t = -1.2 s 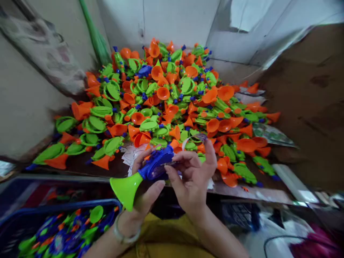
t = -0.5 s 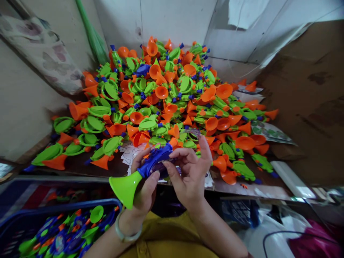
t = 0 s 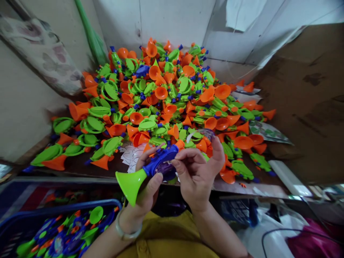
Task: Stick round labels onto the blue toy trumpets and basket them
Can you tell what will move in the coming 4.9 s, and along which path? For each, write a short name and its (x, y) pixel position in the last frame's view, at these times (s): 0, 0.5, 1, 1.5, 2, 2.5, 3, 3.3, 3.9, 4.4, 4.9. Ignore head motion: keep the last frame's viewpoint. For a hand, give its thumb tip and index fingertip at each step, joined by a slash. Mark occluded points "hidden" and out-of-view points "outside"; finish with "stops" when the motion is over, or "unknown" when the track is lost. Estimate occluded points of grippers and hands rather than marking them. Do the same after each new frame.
blue toy trumpet with green bell: (154, 166) (155, 170) (149, 171) (150, 170) (151, 169) (150, 167) (148, 168) (147, 167) (158, 161) stops
round purple label: (205, 133) (209, 140) (199, 132) (196, 135) (196, 135) (195, 140) (191, 139) (223, 133) (181, 149) (161, 166) (158, 168)
left hand: (161, 172)/(152, 151) (159, 177)/(151, 158) (165, 196)/(153, 156) (163, 175)/(155, 157) (162, 172)/(154, 157) (158, 170)/(152, 159) (157, 172)/(149, 160) (155, 170)/(145, 159) (171, 181)/(153, 152) (153, 180)/(145, 161) (159, 177)/(149, 163)
right hand: (174, 159)/(211, 137) (182, 164)/(219, 142) (170, 163)/(206, 137) (170, 164)/(202, 136) (171, 163)/(201, 136) (171, 162)/(204, 142) (167, 162)/(200, 145) (175, 149)/(226, 138) (154, 182)/(184, 137) (165, 162)/(175, 155) (161, 164)/(172, 155)

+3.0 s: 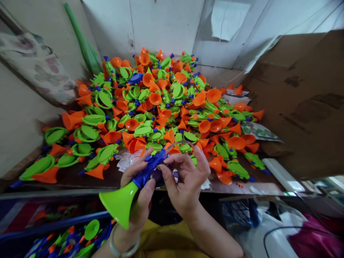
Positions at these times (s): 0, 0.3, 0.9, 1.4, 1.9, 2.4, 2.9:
blue toy trumpet with green bell: (144, 174) (143, 173) (153, 167) (151, 166) (151, 166) (150, 165) (148, 165)
round purple label: (184, 143) (214, 135) (175, 153) (156, 171) (154, 173) (155, 170) (153, 171)
left hand: (153, 178)/(144, 166) (151, 176)/(141, 165) (168, 186)/(149, 158) (150, 186)/(141, 167) (155, 183)/(145, 169) (151, 176)/(146, 168) (149, 179)/(142, 171)
right hand: (163, 167)/(192, 149) (170, 153)/(217, 140) (150, 189)/(178, 142) (160, 167)/(170, 160) (157, 169)/(167, 160) (158, 166)/(165, 159) (159, 160)/(160, 159)

